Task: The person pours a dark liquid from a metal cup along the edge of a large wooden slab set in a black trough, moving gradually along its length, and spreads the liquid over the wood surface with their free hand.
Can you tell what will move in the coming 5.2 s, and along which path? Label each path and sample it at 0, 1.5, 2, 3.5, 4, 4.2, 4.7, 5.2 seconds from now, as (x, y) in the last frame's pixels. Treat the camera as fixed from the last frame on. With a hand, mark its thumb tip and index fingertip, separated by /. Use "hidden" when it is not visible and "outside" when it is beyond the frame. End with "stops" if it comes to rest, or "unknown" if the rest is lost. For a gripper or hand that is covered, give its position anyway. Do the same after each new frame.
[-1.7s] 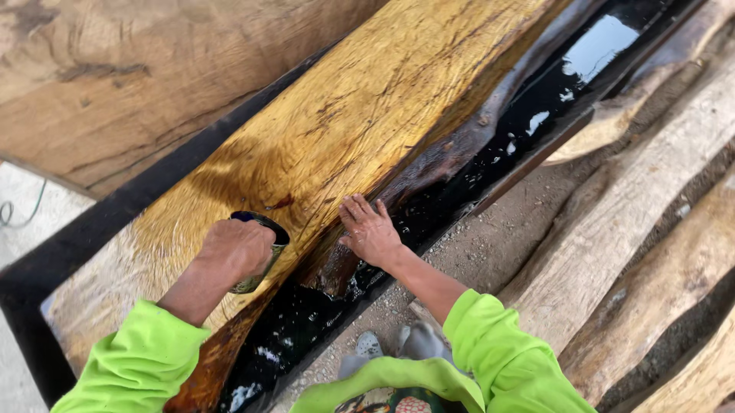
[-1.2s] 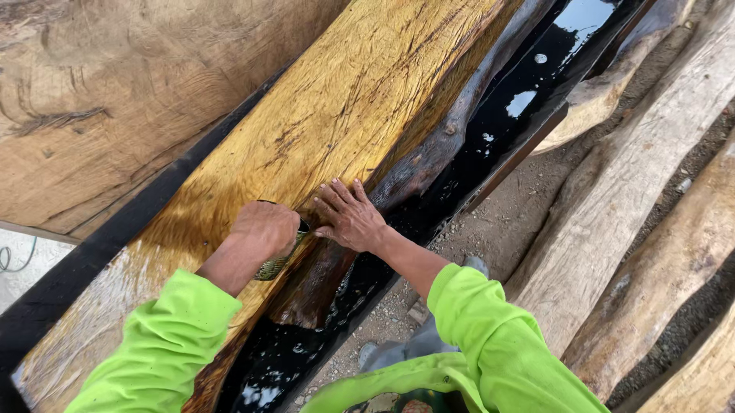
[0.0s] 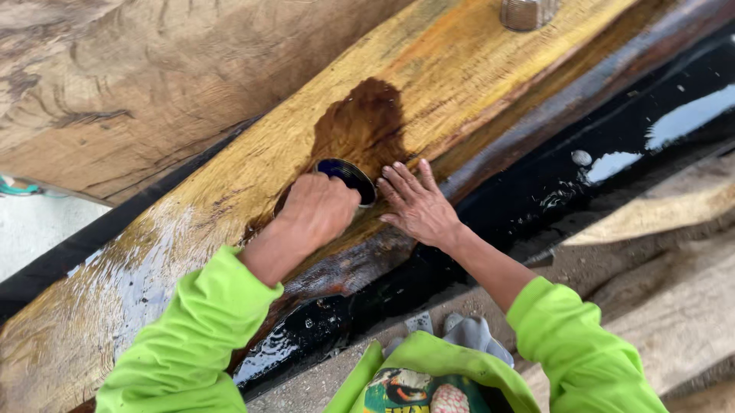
ribbed metal can with blue interior: (335, 193) (242, 247) (226, 270) (494, 213) (494, 220) (505, 216) (498, 180) (479, 194)
left hand: (343, 207)/(339, 210) (274, 251)/(271, 248) (261, 266)/(262, 264) (483, 208)/(465, 214) (513, 226)/(513, 234) (527, 240)/(522, 237) (501, 225)/(482, 196) (442, 229)/(410, 206)
right hand: (383, 219)/(383, 179) (383, 228)/(374, 182) (387, 227)/(375, 183) (617, 259)/(624, 243) (603, 246)/(611, 229) (558, 243)/(563, 199) (494, 216)/(515, 155) (490, 228)/(484, 159)

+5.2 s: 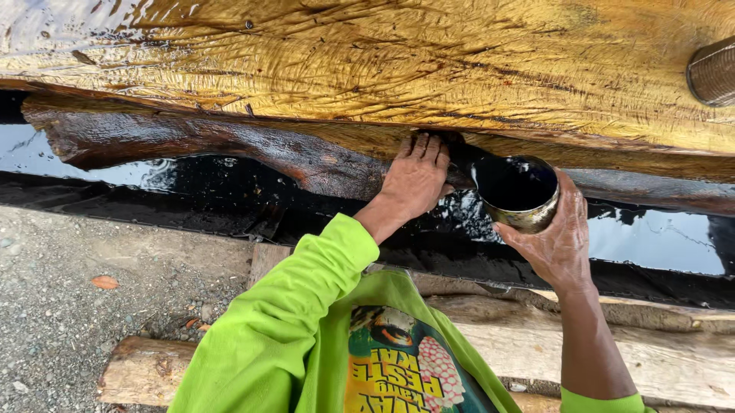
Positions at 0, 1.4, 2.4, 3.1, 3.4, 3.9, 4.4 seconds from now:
ribbed metal can with blue interior: (519, 194) (499, 179) (441, 167) (436, 160) (438, 157) (446, 151) (458, 145)
left hand: (449, 191)/(441, 144) (408, 180)/(412, 146) (372, 200)/(368, 164) (371, 199)/(368, 163) (372, 200)/(371, 163) stops
right hand: (496, 229)/(557, 169) (473, 216)/(536, 154) (430, 208)/(473, 134) (424, 203)/(464, 126) (426, 201)/(467, 123) (436, 197)/(477, 120) (451, 195)/(490, 115)

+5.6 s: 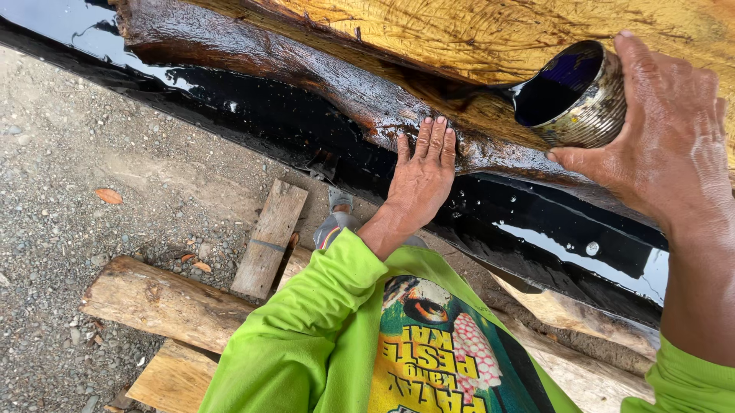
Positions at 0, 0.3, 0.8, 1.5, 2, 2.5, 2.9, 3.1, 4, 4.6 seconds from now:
ribbed metal can with blue interior: (572, 95) (574, 106) (566, 223) (538, 226) (534, 226) (586, 215) (565, 162) (555, 150) (450, 81) (516, 101)
left hand: (437, 168)/(447, 129) (436, 167)/(445, 130) (434, 185)/(437, 134) (436, 180)/(437, 134) (440, 179)/(439, 134) (471, 175)/(475, 120) (479, 171)/(476, 116) (471, 165)/(463, 108) (449, 160)/(421, 105) (446, 167)/(424, 106)
right hand: (556, 158)/(624, 41) (550, 172)/(634, 66) (539, 255)/(599, 203) (536, 254)/(558, 208) (527, 255)/(559, 209) (557, 249)/(627, 195) (545, 204)/(611, 129) (537, 195)/(599, 117) (456, 141)/(480, 24) (506, 160)/(570, 43)

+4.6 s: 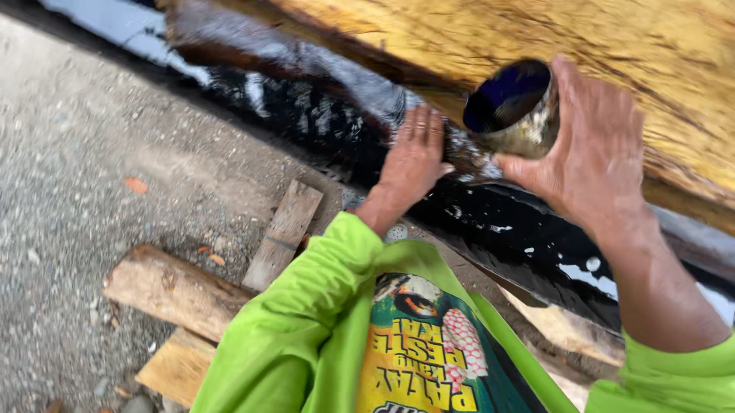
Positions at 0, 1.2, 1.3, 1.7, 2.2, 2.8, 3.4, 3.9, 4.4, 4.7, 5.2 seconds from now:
ribbed metal can with blue interior: (513, 110) (521, 226) (520, 224) (585, 255) (700, 248) (687, 220) (713, 228) outside outside outside outside
left hand: (451, 172)/(434, 113) (527, 220)/(539, 201) (531, 216)/(542, 198) (561, 200)/(570, 158) (575, 214)/(593, 170) (571, 206)/(590, 170) (607, 214)/(625, 183) (598, 210)/(621, 182) (646, 234)/(662, 197) (646, 233)/(669, 197) (661, 239)/(683, 204)
right hand: (503, 165)/(563, 61) (515, 248)/(540, 205) (516, 250)/(541, 207) (569, 289)/(623, 241) (672, 279)/outside (659, 255)/outside (680, 260)/outside (707, 271)/outside (718, 281)/outside (716, 277)/outside (731, 282)/outside

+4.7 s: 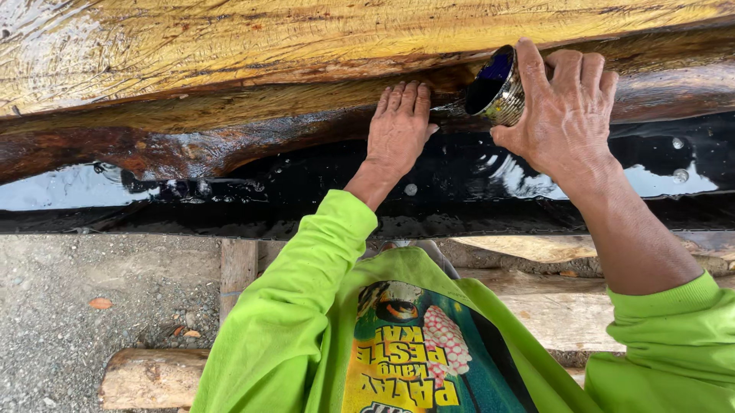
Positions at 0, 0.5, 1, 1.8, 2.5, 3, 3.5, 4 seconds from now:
ribbed metal can with blue interior: (496, 87) (508, 83) (577, 65) (619, 70) (474, 175) (456, 167) (490, 164) (541, 135)
left hand: (434, 127)/(422, 84) (449, 124)/(439, 82) (499, 122)/(500, 79) (531, 110)/(534, 64) (394, 139)/(373, 95) (393, 140)/(373, 95) (398, 149)/(374, 99) (447, 122)/(482, 84)
right hand: (495, 134)/(521, 46) (507, 132)/(538, 39) (563, 116)/(602, 25) (603, 127)/(657, 27) (495, 193)/(481, 147) (465, 188)/(459, 142) (482, 199)/(522, 143) (518, 173)/(582, 103)

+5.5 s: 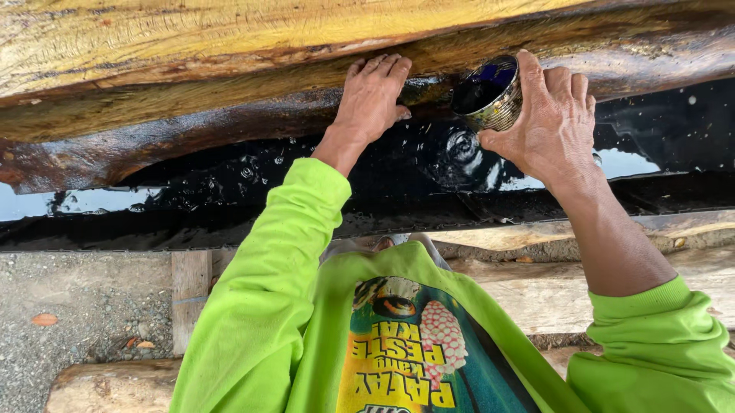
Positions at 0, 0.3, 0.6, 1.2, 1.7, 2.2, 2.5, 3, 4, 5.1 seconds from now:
ribbed metal can with blue interior: (488, 94) (471, 76) (471, 68) (532, 56) (480, 51) (536, 85) (475, 157) (426, 154) (559, 68) (593, 41)
left hand: (406, 116)/(404, 58) (408, 116)/(407, 59) (408, 114)/(406, 62) (409, 117)/(406, 57) (408, 114)/(402, 54) (408, 117)/(402, 54) (406, 116)/(401, 55) (401, 115)/(394, 54) (476, 107)/(469, 44) (476, 109)/(469, 43)
right hand: (482, 139)/(520, 54) (471, 126)/(504, 31) (470, 118)/(499, 20) (528, 102)/(561, 2) (482, 103)/(494, 1) (530, 137)/(576, 39) (485, 192)/(495, 125) (435, 176)/(424, 127) (550, 118)/(606, 27) (582, 93)/outside

